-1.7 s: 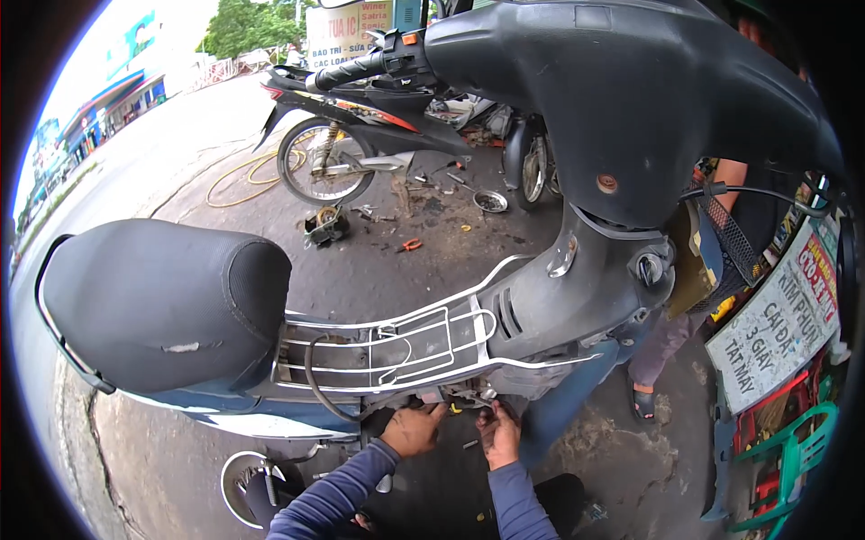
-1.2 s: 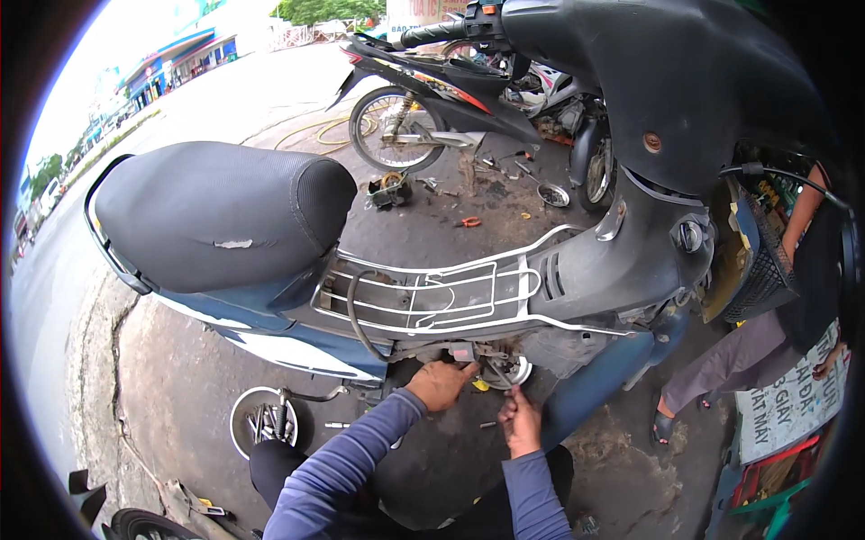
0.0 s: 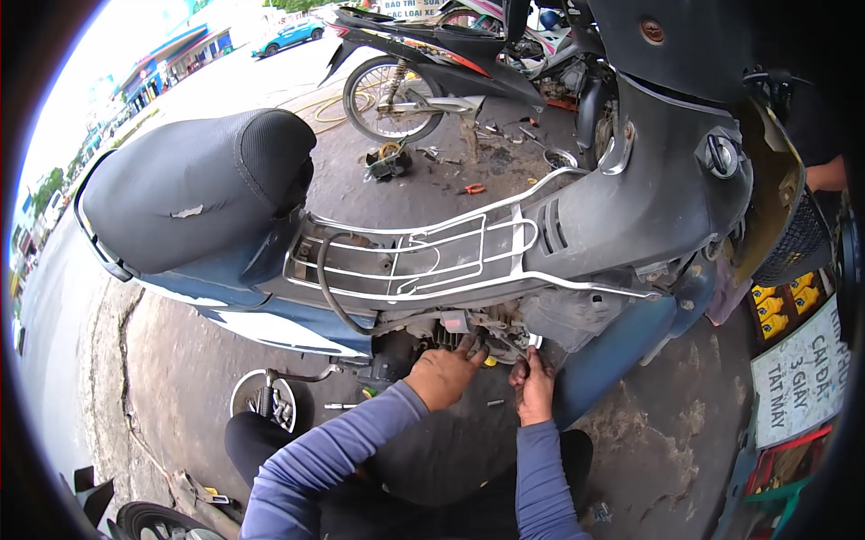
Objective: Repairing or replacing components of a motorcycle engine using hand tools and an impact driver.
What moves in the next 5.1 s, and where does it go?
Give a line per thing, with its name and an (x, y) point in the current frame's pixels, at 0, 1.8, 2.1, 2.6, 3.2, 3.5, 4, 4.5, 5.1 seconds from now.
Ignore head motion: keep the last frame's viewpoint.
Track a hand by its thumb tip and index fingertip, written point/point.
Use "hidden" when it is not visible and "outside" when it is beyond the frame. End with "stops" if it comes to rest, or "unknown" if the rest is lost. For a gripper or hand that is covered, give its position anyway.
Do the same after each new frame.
small steel spanner: (508, 344) (503, 345) (473, 391) (438, 459) stops
left hand: (463, 385)/(482, 353) (472, 357)/(471, 344) (467, 359)/(470, 369) (445, 422)/(439, 410) (424, 387)/(427, 383) (412, 390)/(414, 383) (419, 390)/(420, 383) (422, 390)/(422, 384) (408, 446)/(402, 434)
right hand: (531, 352)/(522, 360) (510, 366)/(501, 373) (457, 399)/(470, 384) (467, 340)/(477, 335) (479, 336)/(479, 344) (475, 336)/(476, 339) (478, 336)/(478, 342) stops

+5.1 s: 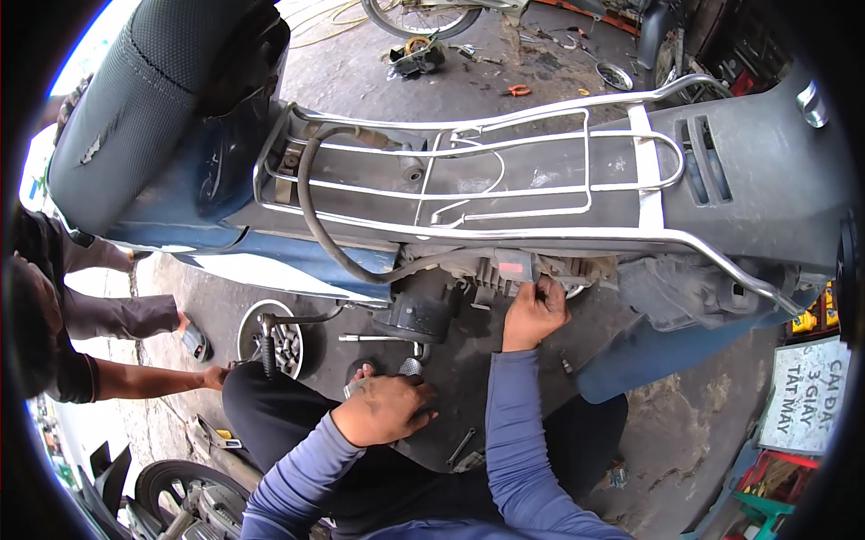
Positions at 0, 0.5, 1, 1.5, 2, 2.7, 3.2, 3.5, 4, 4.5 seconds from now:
thin metal pin: hidden hidden hidden hidden hidden hidden hidden hidden (536, 284) (510, 358)
left hand: (433, 416)/(426, 397) (440, 414)/(435, 394) (443, 417)/(439, 397) (443, 414)/(436, 399) (442, 414)/(437, 397) (439, 412)/(438, 394) (432, 413)/(439, 396) (430, 412)/(440, 396) (433, 416)/(440, 400) (501, 377)/(502, 355)
right hand: (532, 278)/(531, 285) (532, 275)/(530, 284) (532, 276)/(528, 287) (527, 275)/(528, 284) (530, 279)/(530, 283) (527, 281)/(530, 277) (530, 281)/(525, 286) (525, 276)/(524, 285) (529, 277)/(529, 276) (525, 364)/(523, 348)

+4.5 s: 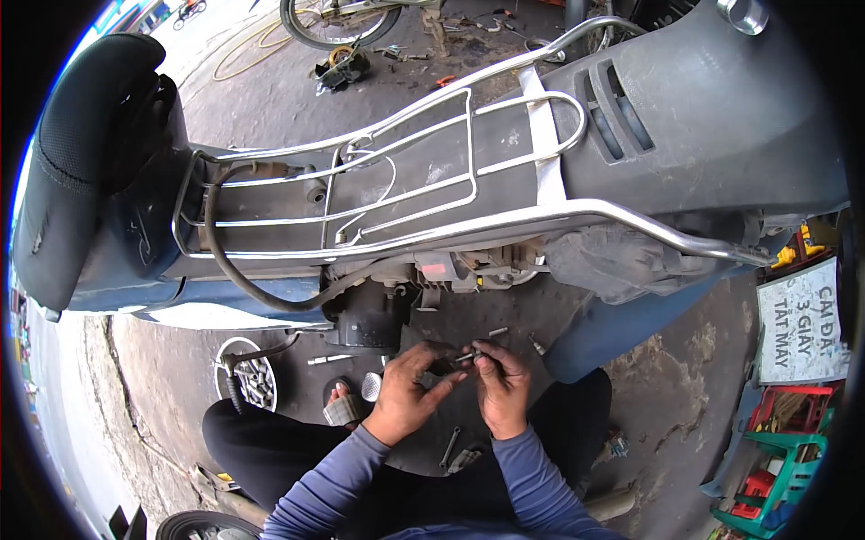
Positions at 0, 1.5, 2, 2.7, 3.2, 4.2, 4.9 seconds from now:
teal cordless impact driver: hidden hidden (654, 450) (547, 440) (509, 459) (505, 446) (381, 401)
long slim socket bit: (496, 332) hidden hidden hidden hidden (355, 402) (338, 346)
short steel socket adapter: (538, 347) (538, 347) (538, 347) (430, 415) (442, 461) (425, 419) (351, 363)
left hand: (459, 378)/(455, 355) (527, 341)/(528, 332) (516, 355)/(512, 353) (424, 430)/(430, 421) (404, 484)/(415, 451) (325, 434)/(334, 415) (314, 349)/(329, 350)
right hand: (482, 360)/(477, 343) (610, 446)/(613, 445) (636, 454)/(659, 444) (526, 409)/(525, 376) (486, 430)/(481, 406) (470, 453)/(465, 426) (376, 427)/(385, 413)

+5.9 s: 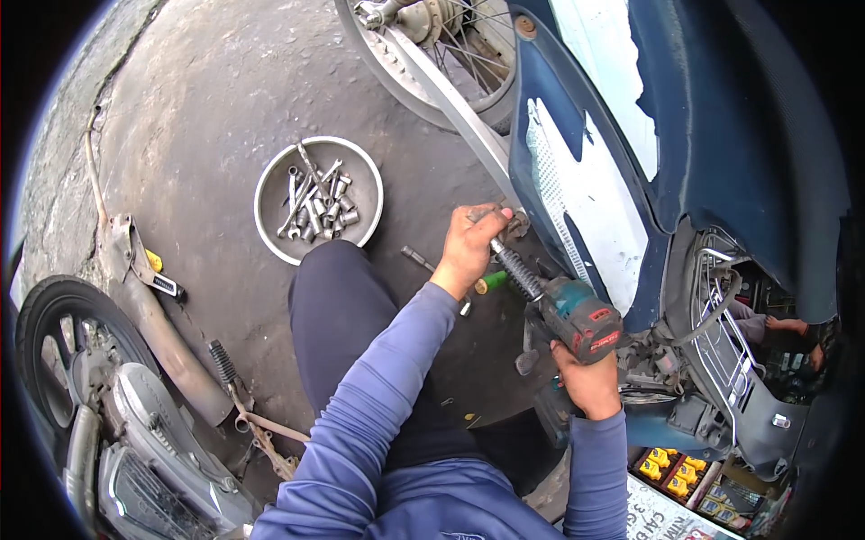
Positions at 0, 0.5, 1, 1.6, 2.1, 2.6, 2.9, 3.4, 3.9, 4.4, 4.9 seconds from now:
teal cordless impact driver: (576, 321) (581, 316) (572, 321) (579, 323) (586, 327) (580, 333) (579, 334) (554, 385) (467, 398) (469, 409) (469, 409)
kick-start lever with ribbed rubber grip: (511, 263) (514, 269) (509, 268) (511, 271) (511, 272) (523, 285) stops
long slim socket bit: hidden hidden hidden hidden hidden hidden hidden hidden (518, 379) (518, 399) (472, 371)
short steel socket adapter: hidden hidden hidden hidden (535, 277) (524, 278) (518, 278) (510, 278) (495, 348) (494, 400) hidden
short steel bolt: hidden hidden hidden hidden hidden hidden hidden hidden (518, 394) (535, 405) (548, 385)
left hand: (507, 210)/(499, 239) (514, 215)/(502, 245) (505, 217)/(494, 241) (505, 215)/(491, 239) (499, 216)/(492, 236) (502, 287)/(498, 278) (511, 274)/(506, 256) (502, 277)/(501, 255) (519, 386)/(515, 382) (518, 405)/(519, 397) (461, 379)/(451, 371)
right hand: (563, 340)/(569, 324) (559, 344)/(566, 325) (549, 346)/(556, 328) (551, 347)/(560, 331) (553, 348)/(559, 335) (553, 352)/(563, 335) (550, 359)/(558, 345) (527, 411)/(545, 385) (480, 405)/(487, 390) (535, 410)/(534, 403) (549, 392)/(550, 387)

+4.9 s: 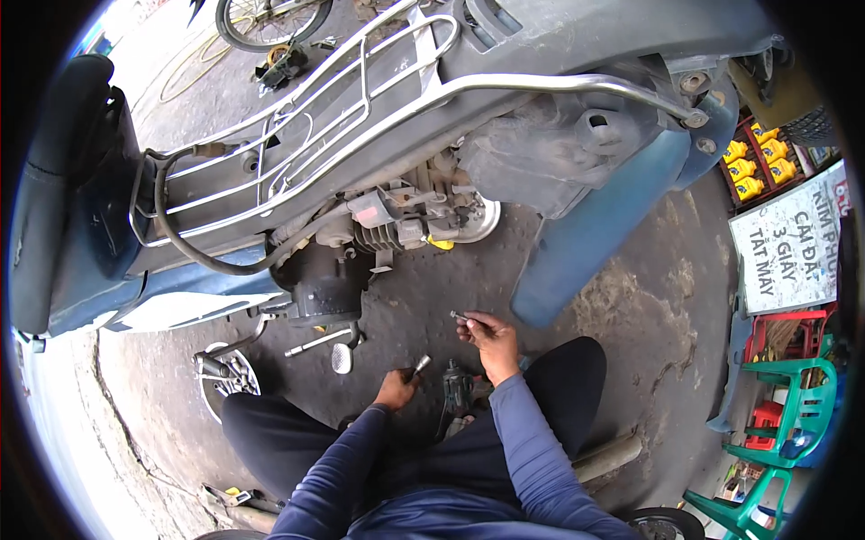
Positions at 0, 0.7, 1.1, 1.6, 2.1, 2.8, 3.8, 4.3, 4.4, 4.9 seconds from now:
kick-start lever with ribbed rubber grip: (214, 364) (212, 366) (212, 353) (222, 353) (219, 354) (217, 354) (250, 342) stops
long slim socket bit: (419, 366) (423, 395) stops
dark steel wrench: hidden hidden hidden hidden hidden hidden (284, 331) (266, 324) (276, 327) (285, 327)
left hand: (421, 379)/(415, 379) (205, 369)/(223, 354) (202, 343)/(228, 349) (208, 341)/(235, 345) (213, 338)/(243, 337) (225, 390)/(227, 392) (212, 332)/(226, 343) stops
right hand: (468, 321)/(467, 315) (407, 311)/(406, 311) (232, 319)/(218, 297) (237, 285)/(230, 255) (241, 275)/(232, 251) (259, 315)/(254, 296) (305, 368)/(311, 359) (295, 362)/(300, 353) (302, 364)/(307, 356) (307, 361)/(315, 357)

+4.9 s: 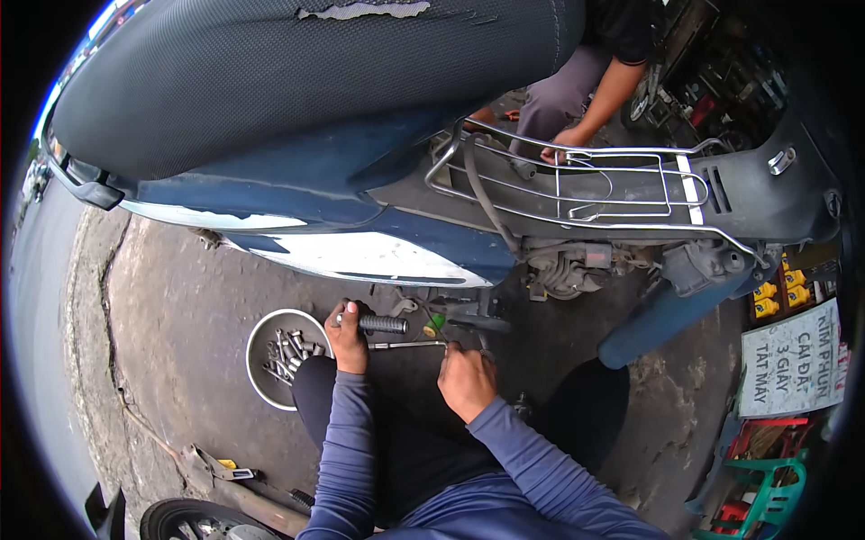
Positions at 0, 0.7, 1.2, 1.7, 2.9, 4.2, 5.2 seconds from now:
kick-start lever with ribbed rubber grip: (377, 324) (366, 323) (347, 324) (387, 330) (347, 318) (383, 325) (348, 321)
left hand: (350, 300)/(359, 319) (337, 304)/(354, 316) (317, 303)/(341, 317) (338, 305)/(354, 321) (332, 297)/(351, 313) (340, 293)/(352, 309) (337, 302)/(349, 310)
right hand: (447, 357)/(451, 356) (447, 356)/(450, 346) (455, 358)/(457, 347) (456, 319)/(460, 324) (457, 316)/(464, 322) (452, 315)/(457, 321) (446, 320)/(452, 322)

